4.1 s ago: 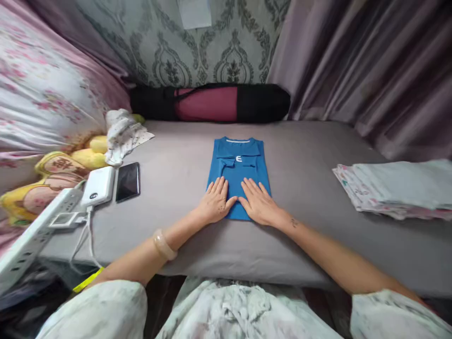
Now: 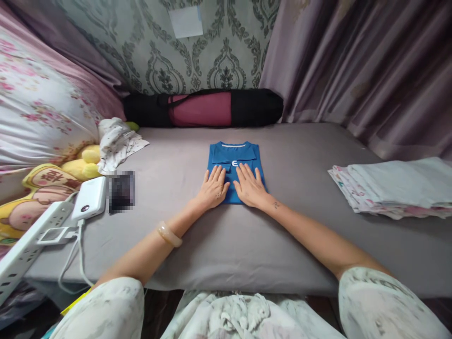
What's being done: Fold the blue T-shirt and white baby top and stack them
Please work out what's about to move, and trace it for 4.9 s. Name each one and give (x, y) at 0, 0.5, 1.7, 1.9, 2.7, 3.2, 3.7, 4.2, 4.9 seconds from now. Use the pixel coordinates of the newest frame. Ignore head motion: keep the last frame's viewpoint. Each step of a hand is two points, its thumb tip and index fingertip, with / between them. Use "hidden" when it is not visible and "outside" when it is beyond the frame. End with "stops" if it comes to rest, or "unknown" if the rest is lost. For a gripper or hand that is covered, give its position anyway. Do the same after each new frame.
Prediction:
blue T-shirt: (234, 172) (234, 172) (235, 172) (235, 170) (235, 163) (235, 157) (235, 154) stops
left hand: (227, 183)/(225, 170) (216, 185)/(216, 172) (220, 195)/(223, 195) (220, 192)/(222, 191) (209, 172)/(210, 173) (212, 147)/(215, 148) (215, 143)/(215, 144) (215, 142)/(214, 144) (231, 146)/(227, 139)
right hand: (235, 181)/(236, 168) (221, 186)/(222, 171) (250, 204)/(240, 192) (255, 200)/(245, 188) (260, 175)/(257, 175) (256, 147)/(256, 151) (254, 143)/(257, 146) (254, 143)/(258, 147) (236, 146)/(236, 139)

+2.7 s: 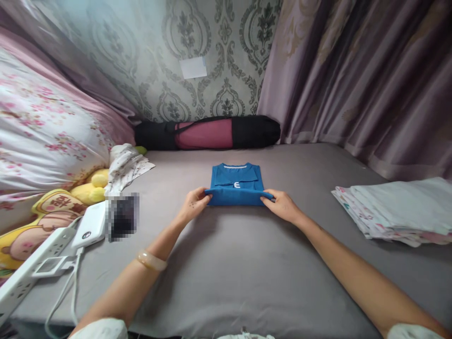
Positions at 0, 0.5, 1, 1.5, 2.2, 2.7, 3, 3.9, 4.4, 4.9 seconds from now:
blue T-shirt: (237, 186) (237, 179) stops
left hand: (212, 196)/(213, 196) (215, 170)/(217, 170) (217, 165)/(217, 166) (217, 165)/(217, 166) (232, 169)/(229, 161) (234, 172)/(231, 165) (234, 172)/(231, 166) (228, 170)/(222, 165) (226, 173)/(221, 166) (232, 175)/(224, 169)
right hand: (262, 198)/(259, 198) (257, 169)/(257, 173) (255, 165)/(258, 167) (255, 164)/(259, 168) (238, 168)/(237, 161) (236, 174)/(233, 166) (236, 174)/(233, 167) (242, 168)/(246, 164) (248, 172)/(250, 165) (235, 176)/(238, 169)

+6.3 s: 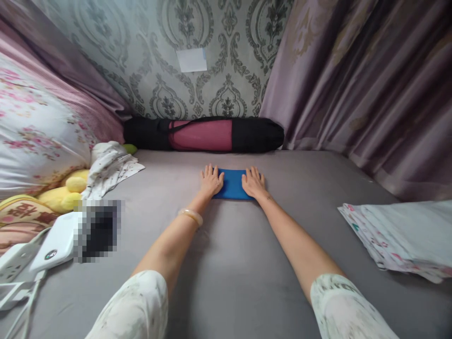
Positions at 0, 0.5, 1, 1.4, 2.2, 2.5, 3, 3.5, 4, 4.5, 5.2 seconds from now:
blue T-shirt: (233, 185) (233, 185) (235, 185) (235, 185) (239, 196) (236, 206) stops
left hand: (224, 174)/(217, 167) (219, 172)/(214, 172) (221, 174)/(220, 171) (218, 174)/(220, 171) (209, 195)/(217, 192) (204, 224)/(219, 220) (226, 205)/(225, 203) (234, 218)/(228, 198) (230, 198)/(229, 187) (231, 199)/(227, 188) (228, 200)/(221, 188)
right hand: (244, 176)/(247, 170) (249, 175)/(253, 173) (251, 173)/(249, 171) (253, 174)/(250, 171) (269, 199)/(258, 196) (273, 226)/(257, 224) (249, 206)/(242, 199) (235, 213)/(233, 199) (234, 202)/(232, 189) (235, 200)/(233, 189) (245, 197)/(247, 186)

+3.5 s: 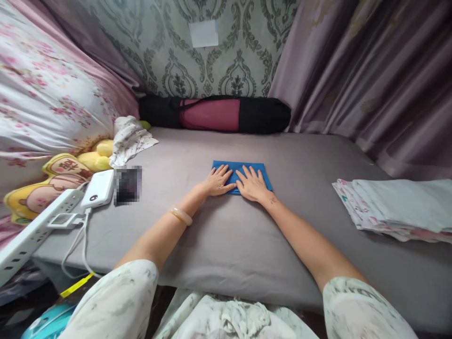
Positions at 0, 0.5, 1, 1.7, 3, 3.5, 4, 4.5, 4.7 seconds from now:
left hand: (236, 185)/(232, 171) (234, 169)/(234, 161) (235, 171)/(232, 162) (232, 171)/(227, 161) (223, 174)/(221, 167) (206, 167)/(209, 161) (204, 165)/(206, 160) (216, 170)/(217, 162) (224, 176)/(224, 167)
right hand: (238, 181)/(237, 171) (237, 173)/(237, 162) (238, 171)/(238, 163) (247, 169)/(250, 162) (234, 172)/(237, 163) (222, 170)/(226, 161) (210, 171)/(214, 162) (224, 167)/(226, 159) (230, 173)/(232, 163)

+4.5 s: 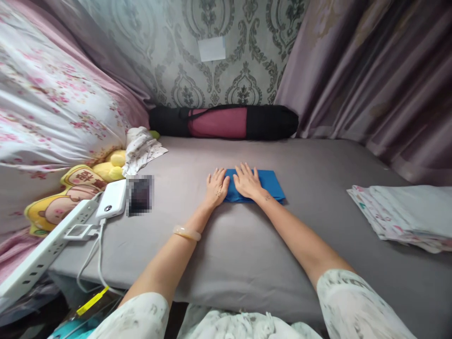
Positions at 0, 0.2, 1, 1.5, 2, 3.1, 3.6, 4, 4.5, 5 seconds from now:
blue T-shirt: (251, 186) (251, 186) (251, 186) (251, 186) (252, 188) (261, 189) (374, 186) outside outside outside
left hand: (226, 178)/(226, 170) (234, 184)/(233, 175) (236, 188)/(233, 175) (236, 189)/(234, 178) (223, 181)/(218, 184) (234, 178)/(223, 179) (298, 161)/(286, 160) (405, 178)/(392, 180) (441, 201)/(434, 204) (411, 203)/(412, 211)
right hand: (234, 176)/(235, 167) (240, 181)/(240, 171) (256, 181)/(258, 172) (260, 185)/(263, 176) (277, 182)/(278, 188) (271, 186)/(279, 186) (365, 181)/(375, 188) outside outside outside

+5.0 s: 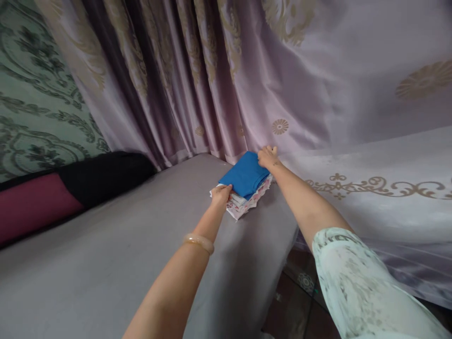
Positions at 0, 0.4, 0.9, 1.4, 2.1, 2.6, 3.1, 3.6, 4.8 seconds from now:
left hand: (232, 185)/(234, 190) (234, 187)/(234, 193) (235, 189)/(235, 194) (229, 193)/(228, 194) (86, 275)/(86, 274) (48, 301)/(51, 294) (39, 303)/(45, 296) (34, 307)/(46, 297) unknown
right hand: (260, 158)/(259, 157) (260, 162)/(260, 160) (246, 164)/(249, 161) (236, 169)/(237, 163) (226, 181)/(227, 172) (221, 192)/(219, 183) (181, 214)/(179, 204) (93, 280)/(92, 272) (88, 285)/(90, 278)

